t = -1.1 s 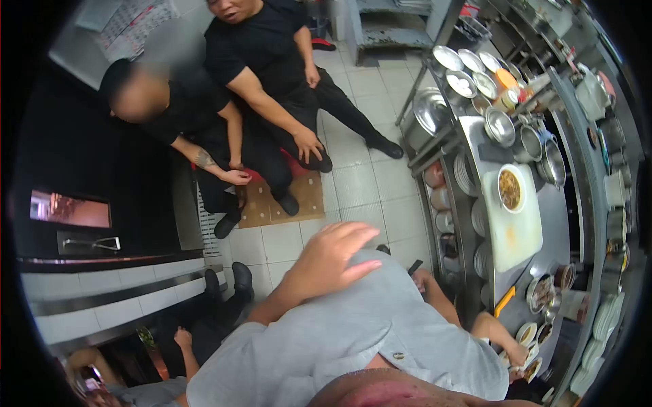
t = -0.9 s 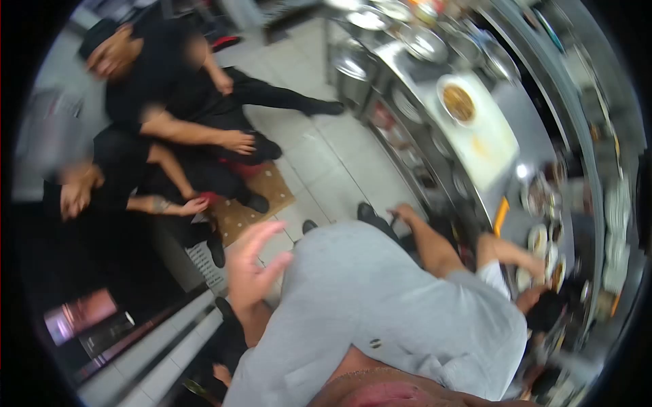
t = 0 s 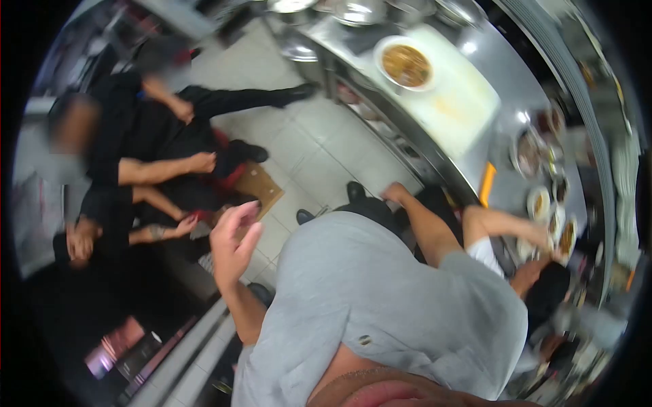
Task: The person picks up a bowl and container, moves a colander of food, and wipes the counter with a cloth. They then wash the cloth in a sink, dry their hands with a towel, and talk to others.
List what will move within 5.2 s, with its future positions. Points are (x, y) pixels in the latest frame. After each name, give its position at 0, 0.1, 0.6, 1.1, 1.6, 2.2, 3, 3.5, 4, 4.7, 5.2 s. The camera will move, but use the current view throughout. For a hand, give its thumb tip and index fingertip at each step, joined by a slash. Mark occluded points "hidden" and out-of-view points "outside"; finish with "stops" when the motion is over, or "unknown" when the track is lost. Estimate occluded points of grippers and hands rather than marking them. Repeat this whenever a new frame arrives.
left hand: (258, 226)/(253, 207) (265, 228)/(256, 209) (257, 265)/(243, 253) (235, 316)/(223, 307) (238, 335)/(228, 329) (241, 346)/(227, 338) (257, 301)/(227, 279) (237, 313)/(220, 299) (230, 297)/(215, 281) (217, 288)/(228, 263) (261, 266)/(262, 257)
right hand: (380, 194)/(387, 196) (380, 195)/(388, 195) (372, 186)/(379, 183) (354, 192)/(363, 189) (299, 224)/(303, 209) (154, 312)/(133, 273) (223, 315)/(248, 302) (301, 212)/(316, 201) (294, 194)/(291, 198) (226, 264)/(222, 271) (249, 206)/(252, 202)

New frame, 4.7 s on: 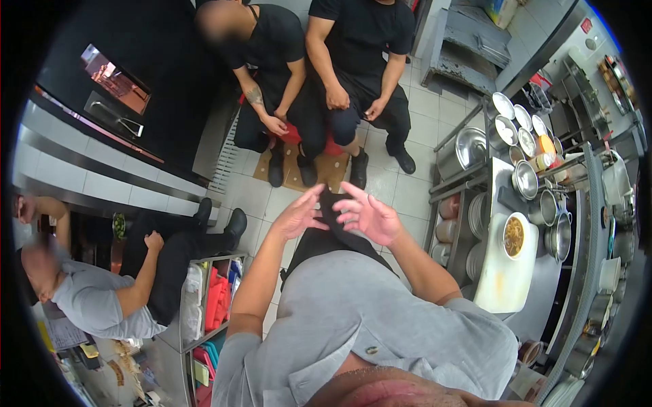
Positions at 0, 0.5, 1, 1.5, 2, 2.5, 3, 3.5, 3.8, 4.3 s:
left hand: (319, 192)/(331, 190) (336, 223)/(341, 218) (337, 216)/(332, 186) (238, 299)/(230, 289) (220, 376)/(217, 375) (212, 401)/(214, 402) outside outside outside outside
right hand: (370, 195)/(339, 190) (385, 187)/(376, 185) (371, 251)/(375, 248) (342, 219)/(349, 219) (226, 280)/(227, 274) (197, 359)/(199, 355) (205, 391)/(207, 388) outside outside outside

